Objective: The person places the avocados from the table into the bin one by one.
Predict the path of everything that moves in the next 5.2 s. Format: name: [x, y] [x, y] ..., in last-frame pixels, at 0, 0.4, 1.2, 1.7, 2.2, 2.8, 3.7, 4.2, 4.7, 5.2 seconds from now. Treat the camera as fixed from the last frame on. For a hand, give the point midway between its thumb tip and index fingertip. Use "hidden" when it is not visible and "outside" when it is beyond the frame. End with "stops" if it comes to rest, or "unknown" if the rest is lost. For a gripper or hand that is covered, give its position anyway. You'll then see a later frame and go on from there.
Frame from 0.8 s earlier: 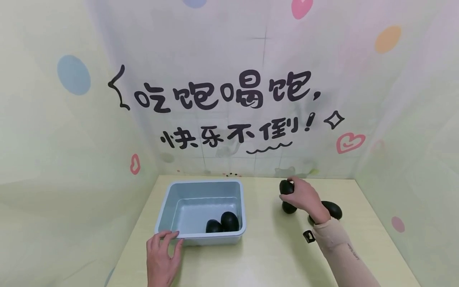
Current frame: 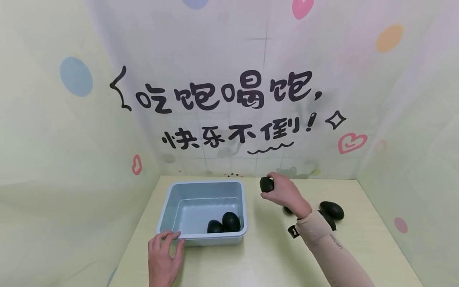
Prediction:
dark avocado: [267, 185] [256, 183] [233, 186] [222, 192] [214, 204] [202, 207] stops
right hand: [259, 185] [249, 183] [227, 188] [217, 192] [209, 204] [209, 198] [238, 185] [258, 183] [273, 191] [290, 201]

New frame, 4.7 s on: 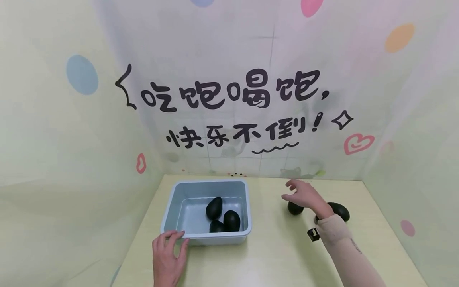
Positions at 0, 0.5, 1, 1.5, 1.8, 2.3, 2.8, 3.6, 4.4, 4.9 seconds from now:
dark avocado: [328, 223] [328, 223] [328, 223] [326, 222] [325, 222] [323, 219] [326, 215] [327, 202] [318, 186] [301, 170]
right hand: [277, 192] [295, 202] [309, 207] [316, 213] [318, 216] [315, 216] [317, 213] [320, 200] [310, 184] [293, 169]

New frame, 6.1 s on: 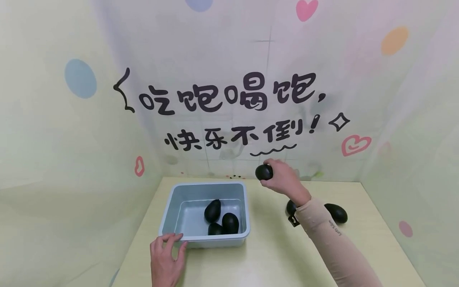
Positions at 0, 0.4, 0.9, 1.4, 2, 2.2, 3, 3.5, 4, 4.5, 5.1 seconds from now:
dark avocado: [264, 173] [257, 176] [244, 183] [236, 188] [220, 215] stops
right hand: [256, 172] [249, 176] [237, 183] [227, 186] [229, 187] [232, 186] [259, 187] [271, 192] [282, 196] [283, 199] [287, 200]

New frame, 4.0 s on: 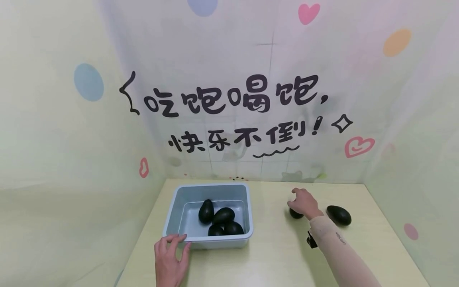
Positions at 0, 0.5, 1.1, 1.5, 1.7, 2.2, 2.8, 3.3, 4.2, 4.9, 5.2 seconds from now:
dark avocado: [296, 211] [295, 207] [296, 204] [297, 201] [297, 198] [296, 194] [291, 184] [285, 179] [269, 180] [242, 191] [231, 197]
right hand: [284, 197] [286, 200] [290, 202] [291, 201] [291, 197] [290, 193] [285, 184] [278, 178] [260, 179] [233, 191] [222, 197]

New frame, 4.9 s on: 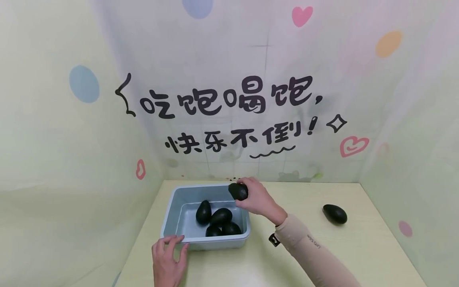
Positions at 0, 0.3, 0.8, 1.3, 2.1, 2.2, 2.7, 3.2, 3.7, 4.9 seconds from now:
dark avocado: [239, 191] [228, 197] [204, 206] [190, 218] [195, 229] stops
right hand: [230, 192] [219, 198] [196, 207] [182, 209] [198, 205] [202, 203] [216, 199] [248, 187] [288, 187] [325, 207]

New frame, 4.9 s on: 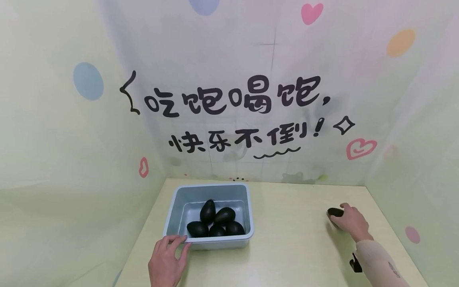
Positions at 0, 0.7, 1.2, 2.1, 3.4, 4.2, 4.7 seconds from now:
dark avocado: [338, 214] [337, 214] [338, 212] [326, 202] [278, 192] [242, 190] [218, 196]
right hand: [330, 210] [332, 213] [332, 211] [317, 201] [269, 190] [234, 189] [211, 194]

